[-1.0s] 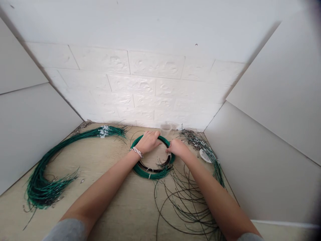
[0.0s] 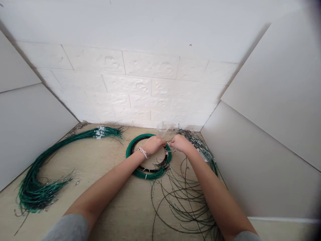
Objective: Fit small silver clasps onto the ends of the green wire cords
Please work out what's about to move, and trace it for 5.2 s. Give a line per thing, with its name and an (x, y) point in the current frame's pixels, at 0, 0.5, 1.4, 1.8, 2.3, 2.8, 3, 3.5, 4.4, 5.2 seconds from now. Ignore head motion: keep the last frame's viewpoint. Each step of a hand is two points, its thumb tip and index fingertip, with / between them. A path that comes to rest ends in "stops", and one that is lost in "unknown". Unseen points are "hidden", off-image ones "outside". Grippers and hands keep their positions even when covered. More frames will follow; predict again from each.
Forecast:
thin dark wire cord: (169, 141) (169, 142) (167, 142) (167, 142) (166, 143) (166, 143) (167, 143) (166, 141) (159, 130) (150, 130)
left hand: (164, 145)/(164, 147) (164, 146)/(164, 146) (163, 146)/(163, 145) (164, 147)/(164, 146) (164, 147)/(163, 147) (164, 146)/(164, 145) (164, 147)/(164, 146) (161, 139)/(159, 141) (164, 139)/(161, 145) (163, 126)/(166, 124)
right hand: (170, 146)/(172, 148) (170, 147)/(172, 147) (168, 148)/(169, 151) (169, 147)/(168, 150) (168, 148)/(168, 151) (168, 147)/(169, 151) (168, 148)/(169, 151) (167, 151)/(170, 152) (162, 135)/(159, 134) (167, 130)/(165, 134)

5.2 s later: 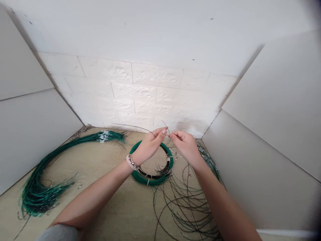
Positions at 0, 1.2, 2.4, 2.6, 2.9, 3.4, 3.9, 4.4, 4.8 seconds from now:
thin dark wire cord: (154, 135) (177, 128) (164, 133) (165, 134) (166, 135) (166, 139) (164, 135) stops
left hand: (167, 132)/(169, 130) (165, 135)/(167, 137) (162, 130)/(164, 134) (163, 132)/(165, 136) (169, 140)/(170, 139) (169, 144)/(170, 147) (169, 139)/(169, 142) (167, 137)/(160, 141) (163, 131)/(167, 140)
right hand: (171, 135)/(168, 140) (176, 133)/(173, 136) (171, 139)/(173, 134) (171, 137)/(173, 135) (168, 137)/(168, 136) (167, 136)/(166, 140) (171, 134)/(169, 138) (167, 138)/(165, 137) (170, 136)/(169, 137)

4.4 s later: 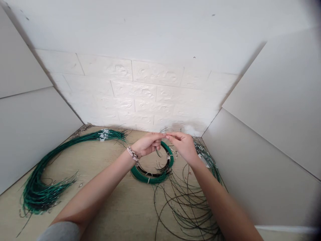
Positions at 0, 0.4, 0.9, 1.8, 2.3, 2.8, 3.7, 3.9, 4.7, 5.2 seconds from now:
left hand: (167, 135)/(160, 140) (163, 130)/(167, 139) (160, 129)/(167, 134) (165, 132)/(163, 139) (167, 133)/(165, 142) (167, 131)/(165, 140) (168, 134)/(166, 140) stops
right hand: (167, 137)/(165, 135) (170, 135)/(169, 136) (176, 131)/(176, 135) (175, 129)/(177, 135) (172, 132)/(175, 138) (171, 135)/(170, 141) (172, 133)/(174, 139) (172, 134)/(176, 140) (171, 134)/(176, 141) (171, 134)/(173, 139)

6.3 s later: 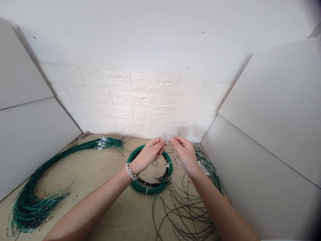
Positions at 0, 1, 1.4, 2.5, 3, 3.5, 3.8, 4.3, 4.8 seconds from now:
left hand: (165, 141)/(164, 148) (167, 145)/(167, 151) (168, 147)/(167, 151) (163, 144)/(164, 146) (165, 144)/(165, 146) (166, 142)/(165, 146) (167, 143)/(166, 146) (165, 141)/(164, 145) (165, 141)/(163, 145)
right hand: (170, 140)/(169, 142) (168, 142)/(166, 145) (167, 142)/(166, 145) (163, 147)/(167, 153) (165, 146)/(167, 151) (164, 146)/(163, 150) (164, 145)/(162, 149) (163, 147)/(161, 150) (162, 148)/(161, 151)

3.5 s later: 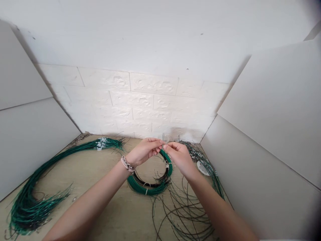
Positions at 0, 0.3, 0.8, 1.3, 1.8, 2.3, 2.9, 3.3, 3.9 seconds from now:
left hand: (165, 143)/(164, 147) (166, 144)/(165, 147) (165, 142)/(163, 146) (164, 141)/(163, 145) (163, 140)/(162, 142) (162, 141)/(162, 144) (165, 143)/(164, 149) (169, 145)/(170, 151) (169, 145)/(169, 151)
right hand: (164, 146)/(162, 150) (163, 146)/(162, 150) (163, 148)/(160, 151) (162, 149)/(160, 152) (168, 149)/(168, 146) (170, 144)/(170, 145) (171, 140)/(169, 146) stops

